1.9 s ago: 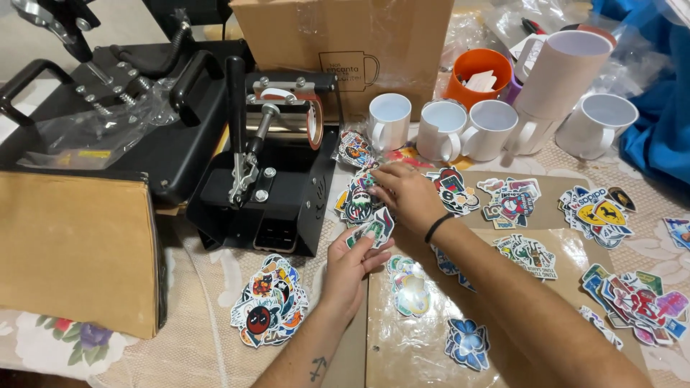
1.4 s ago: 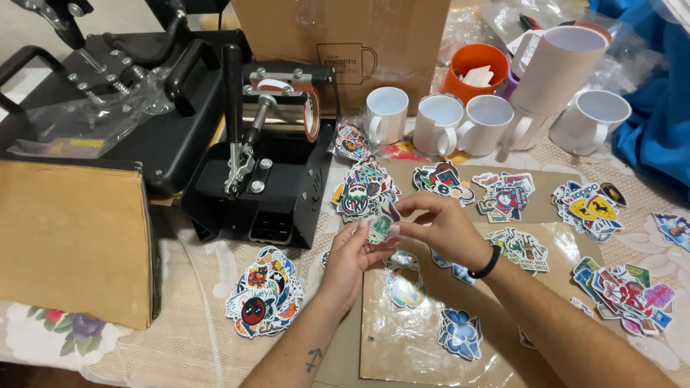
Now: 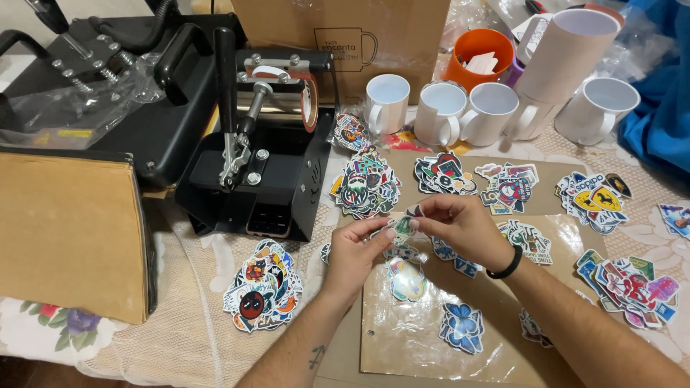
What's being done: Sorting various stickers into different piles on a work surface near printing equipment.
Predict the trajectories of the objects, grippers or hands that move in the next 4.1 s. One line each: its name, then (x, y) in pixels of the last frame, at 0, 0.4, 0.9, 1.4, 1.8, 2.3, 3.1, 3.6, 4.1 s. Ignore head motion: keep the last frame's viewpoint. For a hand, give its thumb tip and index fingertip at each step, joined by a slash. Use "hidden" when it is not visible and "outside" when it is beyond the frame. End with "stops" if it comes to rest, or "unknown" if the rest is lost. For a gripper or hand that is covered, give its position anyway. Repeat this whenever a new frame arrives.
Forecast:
green and white sticker: (400, 228) (382, 219) (392, 228) (385, 225) (385, 221) (366, 206) hidden hidden hidden
white and maroon sticker: (413, 214) (418, 214) (406, 219) (410, 226) (402, 219) (387, 193) (374, 174) stops
orange and black sticker: (256, 271) (256, 271) (256, 271) (256, 271) (256, 271) (256, 271) (256, 271) (248, 292) (248, 291)
left hand: (394, 231)/(390, 218) (373, 220)/(372, 213) (379, 221)/(380, 215) (374, 221)/(373, 210) (374, 217)/(376, 206) (355, 211)/(355, 196) (256, 311)/(251, 263) (257, 318)/(254, 266) (258, 309)/(248, 260)
right hand: (414, 225)/(409, 213) (424, 217)/(423, 206) (403, 229)/(400, 205) (411, 230)/(409, 223) (400, 231)/(397, 219) (373, 202)/(376, 189) (333, 257)/(331, 255) (283, 292)/(273, 265) (269, 297)/(267, 280)

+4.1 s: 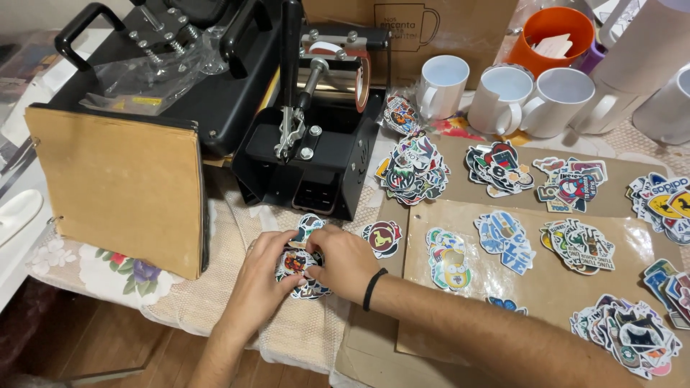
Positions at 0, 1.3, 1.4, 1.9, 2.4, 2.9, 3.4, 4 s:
stack of assorted stickers: (299, 265) (465, 258) (484, 260) (481, 256) (486, 272) (490, 260) (487, 270) (479, 259)
small peach bandage sticker: hidden hidden hidden (597, 251) (491, 210) (409, 159) stops
orange and black sticker: (294, 262) (474, 260) (492, 261) (496, 257) (499, 277) (492, 262) (505, 273) (556, 298)
left hand: (302, 280)/(297, 232) (468, 247)/(483, 241) (488, 247)/(497, 246) (487, 244)/(501, 247) (492, 261)/(484, 257) (478, 244)/(500, 249) (484, 251)/(496, 253) (491, 253)/(473, 247)
right hand: (313, 270)/(312, 253) (478, 265)/(477, 266) (493, 266)/(504, 250) (587, 250)/(587, 250) (510, 228)/(489, 216) (453, 179)/(442, 153) (499, 283)/(501, 259) (557, 306)/(544, 296)

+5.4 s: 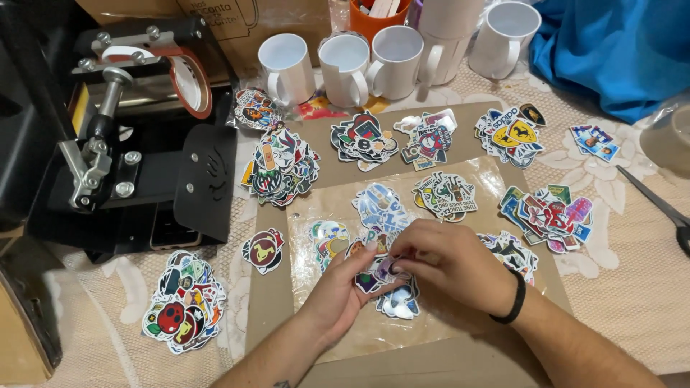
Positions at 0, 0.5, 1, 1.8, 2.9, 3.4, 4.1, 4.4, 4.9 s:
stack of assorted stickers: (372, 264) (371, 259) (369, 259) (358, 252) (347, 239) (340, 237) (341, 233) (343, 231) (337, 226)
light purple sticker: (386, 266) (410, 244) (458, 253) hidden (474, 271) hidden hidden hidden hidden
round Deadpool sticker: hidden (401, 255) (391, 259) (396, 256) (342, 111) (347, 134) stops
pale white sticker: hidden hidden hidden hidden (369, 244) (366, 238) (409, 186) (364, 165) (282, 161)
left hand: (375, 244)/(376, 249) (384, 255)/(387, 242) (386, 263)/(376, 245) (386, 257)/(382, 240) (362, 236)/(354, 229) (359, 232)/(358, 224) (357, 229)/(351, 223) (365, 233)/(354, 227) (354, 229)/(345, 209)
right hand: (393, 267)/(394, 256) (418, 242)/(406, 234) (464, 254)/(450, 232) (394, 264)/(391, 248) (350, 114)/(347, 119) (372, 246)/(359, 214) (405, 194)/(402, 189) (361, 177)/(365, 163) (297, 163)/(297, 154)

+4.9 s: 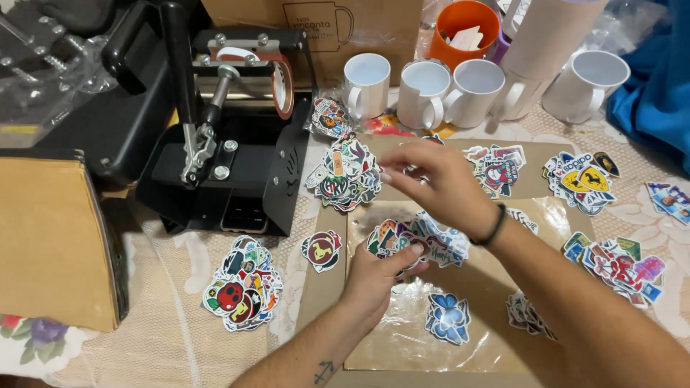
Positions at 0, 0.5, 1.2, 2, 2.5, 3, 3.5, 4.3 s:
stack of assorted stickers: (401, 241) (400, 242) (402, 245) (401, 243) (401, 243) (386, 231) stops
small brown and white sticker: hidden (420, 242) (438, 247) (460, 227) (457, 228) (355, 156) (345, 182) (345, 182)
Rick and Morty lettering sticker: hidden hidden hidden (436, 235) (433, 238) (418, 215) (417, 223) (423, 224)
left hand: (420, 247)/(410, 226) (403, 232)/(395, 228) (420, 246)/(413, 233) (415, 245)/(405, 232) (414, 245)/(400, 234) (398, 230)/(386, 223) (410, 236)/(395, 220) (402, 228)/(391, 223)
right hand: (382, 176)/(381, 168) (432, 261)/(432, 238) (447, 255)/(442, 243) (468, 245)/(466, 224) (472, 231)/(470, 227) (358, 156)/(355, 149) (432, 220)/(429, 200) (437, 232)/(439, 225)

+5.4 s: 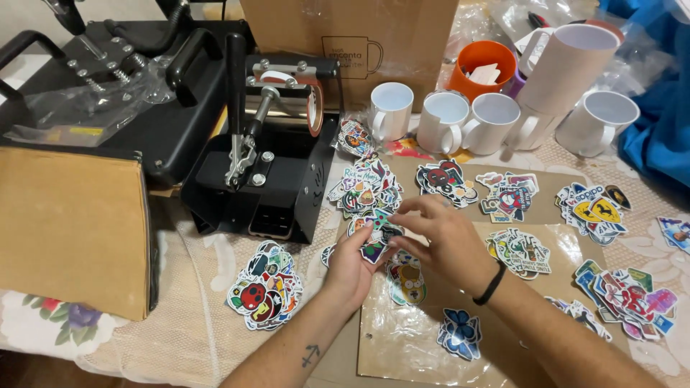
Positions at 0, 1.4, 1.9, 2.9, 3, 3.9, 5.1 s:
stack of assorted stickers: (372, 235) (353, 229) (355, 228) (360, 235) (367, 235) (363, 233) (363, 230)
teal and magenta sticker: (384, 224) (376, 216) (372, 182) (370, 179) (370, 179) (370, 179) hidden
cookie sticker: hidden (349, 228) (353, 223) (366, 237) (373, 237) (680, 300) (646, 295)
dark purple rose sticker: (373, 251) (363, 246) (359, 248) (363, 253) (366, 252) (370, 246) (376, 167)
left hand: (371, 219)/(376, 217) (368, 224)/(362, 218) (360, 218)/(363, 216) (354, 213)/(370, 213) (356, 213)/(373, 215) (374, 233)/(368, 209) (371, 230)/(368, 217)
right hand: (393, 235)/(386, 221) (366, 205)/(380, 201) (376, 186)/(375, 181) (374, 239)/(374, 228) (381, 237)/(380, 232) (675, 311)/(684, 312) (383, 174)/(387, 163)

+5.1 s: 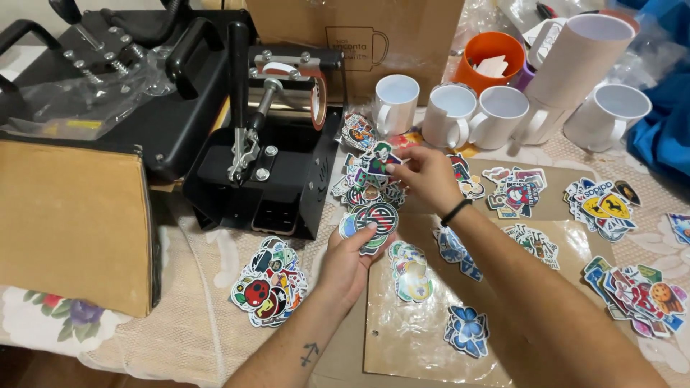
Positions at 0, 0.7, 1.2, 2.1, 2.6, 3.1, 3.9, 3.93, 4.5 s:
stack of assorted stickers: (369, 226) (364, 227) (363, 223) (364, 218) (358, 218) (360, 217) (354, 218) (354, 217) (362, 220)
dark purple rose sticker: (382, 162) (369, 167) hidden hidden hidden hidden hidden hidden hidden
round black lettered sticker: (379, 217) (393, 174) (369, 182) (369, 182) (369, 182) (369, 182) hidden hidden hidden
round black lettered sticker: hidden (373, 223) (382, 213) (384, 211) (379, 217) (380, 217) (370, 181) stops
round gray-green sticker: hidden hidden hidden hidden hidden (389, 192) (379, 154) (379, 153) (372, 161)
left hand: (377, 226)/(373, 213) (370, 220)/(368, 212) (381, 223)/(364, 210) (380, 221)/(369, 203) (378, 221)/(368, 204) (384, 223)/(373, 202) (363, 213)/(356, 199) (366, 216)/(356, 198) (381, 234)/(363, 191)
right hand: (388, 170)/(392, 158) (396, 183)/(394, 173) (388, 216)/(387, 206) (400, 215)/(396, 195) (395, 229)/(382, 214) (390, 225)/(391, 187) (377, 167)/(380, 147) (377, 165)/(379, 149) (358, 228)/(355, 203)

